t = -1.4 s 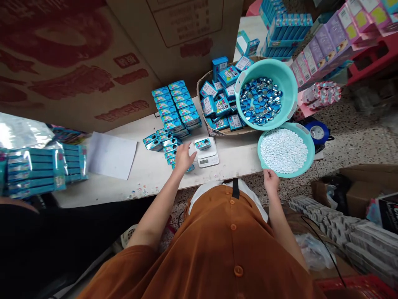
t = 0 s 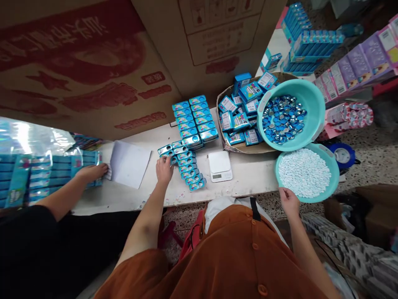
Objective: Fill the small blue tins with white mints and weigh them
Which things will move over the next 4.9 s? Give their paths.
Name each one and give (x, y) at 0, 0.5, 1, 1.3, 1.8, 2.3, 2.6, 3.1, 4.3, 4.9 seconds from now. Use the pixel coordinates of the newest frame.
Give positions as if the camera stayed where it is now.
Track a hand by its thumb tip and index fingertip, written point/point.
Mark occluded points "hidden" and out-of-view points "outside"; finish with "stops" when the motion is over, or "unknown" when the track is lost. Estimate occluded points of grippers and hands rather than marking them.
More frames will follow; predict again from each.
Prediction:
teal basin of white mints: (307, 173) (307, 173) (307, 173) (307, 173) (307, 173) (307, 173) (307, 173) (307, 173) (308, 171) (298, 171)
handful of round blue metal caps: hidden hidden hidden hidden (273, 127) (294, 129) (292, 128) (297, 148) (303, 184) (277, 188)
left hand: (173, 165)/(171, 157) (207, 161)/(204, 154) (277, 138)/(274, 128) (274, 132)/(274, 128) (279, 121)/(274, 122) (298, 120)/(302, 120) (293, 121)/(298, 118) (308, 140)/(306, 138) (306, 178)/(298, 177) (276, 182)/(275, 184)
right hand: (280, 189)/(278, 190) (287, 190)/(282, 190) (310, 191)/(302, 190) (314, 188)/(306, 188) (316, 177)/(309, 177) (315, 171)/(308, 171) (316, 175)/(309, 175) (327, 184)/(318, 183) (351, 161)/(339, 161) (332, 154)/(327, 147)

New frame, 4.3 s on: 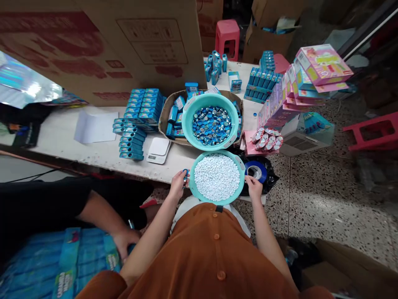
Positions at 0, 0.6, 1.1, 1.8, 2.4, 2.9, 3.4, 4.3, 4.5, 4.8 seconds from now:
teal basin of white mints: (217, 177) (218, 179) (219, 178) (222, 175) (226, 173) (217, 181) stops
handful of round blue metal caps: (186, 176) (176, 178) (160, 190) (158, 215) (127, 201) (103, 190) (93, 182) (117, 117) (118, 117) (120, 116)
left hand: (188, 171)/(189, 171) (176, 172)/(176, 174) (161, 185)/(161, 189) (157, 210)/(159, 211) unknown
right hand: (247, 177)/(245, 177) (240, 168)/(242, 162) (239, 169)/(243, 162) (238, 170)/(242, 163) (238, 171)/(241, 163) (190, 181)/(199, 173) (165, 180)/(174, 176) (117, 184)/(129, 184) (117, 178)/(128, 178) (114, 176)/(125, 176)

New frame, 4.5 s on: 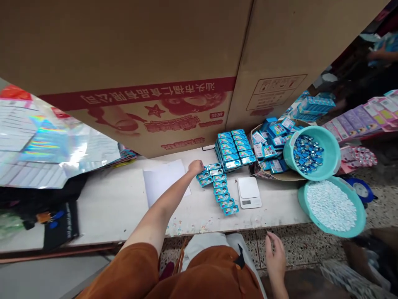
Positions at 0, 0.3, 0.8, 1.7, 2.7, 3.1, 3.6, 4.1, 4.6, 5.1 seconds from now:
handful of round blue metal caps: (201, 165) (201, 163) (198, 163) (209, 165) (211, 164) (214, 162) (214, 161) (208, 165) (198, 185) (201, 174)
left hand: (205, 170)/(202, 168) (205, 171)/(202, 166) (205, 168)/(200, 164) (214, 163)/(215, 165) (213, 165)/(213, 165) (218, 168)/(214, 163) (217, 164)/(214, 161) (214, 167)/(211, 167) (203, 181)/(202, 180) (206, 175)/(202, 175)
right hand: (267, 240)/(266, 235) (264, 238)/(263, 234) (264, 235)/(263, 231) (265, 246)/(261, 240) (265, 249)/(261, 244) (265, 248)/(262, 244) (263, 246)/(259, 242) (265, 246)/(261, 242) (260, 242)/(257, 238) (261, 247)/(257, 243)

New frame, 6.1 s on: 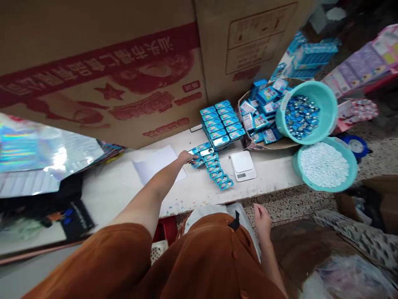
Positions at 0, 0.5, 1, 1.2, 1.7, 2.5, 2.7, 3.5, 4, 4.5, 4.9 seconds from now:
handful of round blue metal caps: (190, 158) (190, 157) (190, 156) (190, 155) (189, 157) (191, 157) (190, 157) (194, 151) (199, 143) (207, 146) (208, 148)
right hand: (256, 206)/(253, 204) (255, 209)/(253, 206) (258, 212)/(255, 209) (258, 211)/(255, 209) (258, 210)/(255, 208) (253, 206)/(251, 205) (252, 205)/(250, 204) (254, 207)/(252, 205) (257, 214)/(255, 212) stops

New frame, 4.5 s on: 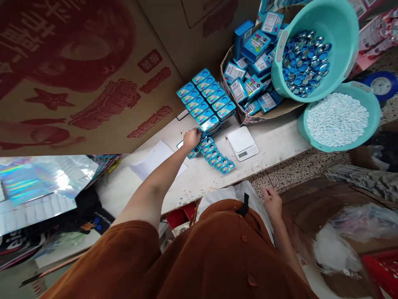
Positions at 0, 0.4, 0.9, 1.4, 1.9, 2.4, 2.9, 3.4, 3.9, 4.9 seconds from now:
handful of round blue metal caps: (198, 133) (200, 135) (201, 142) (201, 140) (201, 140) (186, 165) (188, 164) (190, 169) (195, 175) (200, 166)
left hand: (200, 134)/(199, 134) (202, 136)/(200, 134) (199, 146)/(204, 137) (199, 147)/(204, 138) (201, 144)/(203, 139) (184, 161)/(186, 160) (182, 160)/(185, 158) (184, 164)/(191, 167) (193, 172)/(194, 168) (205, 169)/(201, 167)
right hand: (265, 190)/(262, 188) (266, 191)/(263, 189) (266, 191)/(263, 188) (263, 189)/(260, 187) (263, 191)/(260, 188) (223, 146)/(222, 143) (207, 140)/(209, 139) (203, 136)/(209, 137) (201, 136)/(206, 137) (199, 165)/(201, 161)

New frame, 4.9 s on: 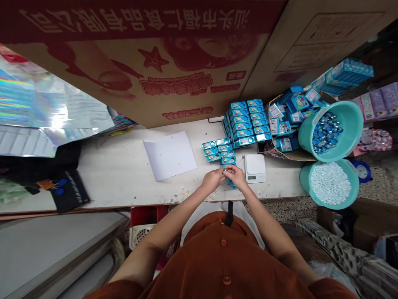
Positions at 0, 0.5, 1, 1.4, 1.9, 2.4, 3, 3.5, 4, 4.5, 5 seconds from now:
handful of round blue metal caps: (223, 173) (206, 172) (209, 156) (212, 154) hidden hidden hidden hidden (219, 178) (227, 160) hidden
left hand: (227, 178)/(223, 174) (209, 172)/(209, 169) (213, 158)/(213, 157) (216, 157)/(213, 154) (217, 155)/(200, 148) (217, 155)/(203, 148) (216, 156)/(206, 147) (207, 154)/(199, 148) (221, 178)/(221, 174) (230, 160)/(230, 160) (230, 162)/(223, 164)
right hand: (223, 172)/(223, 169) (234, 153)/(236, 154) unknown

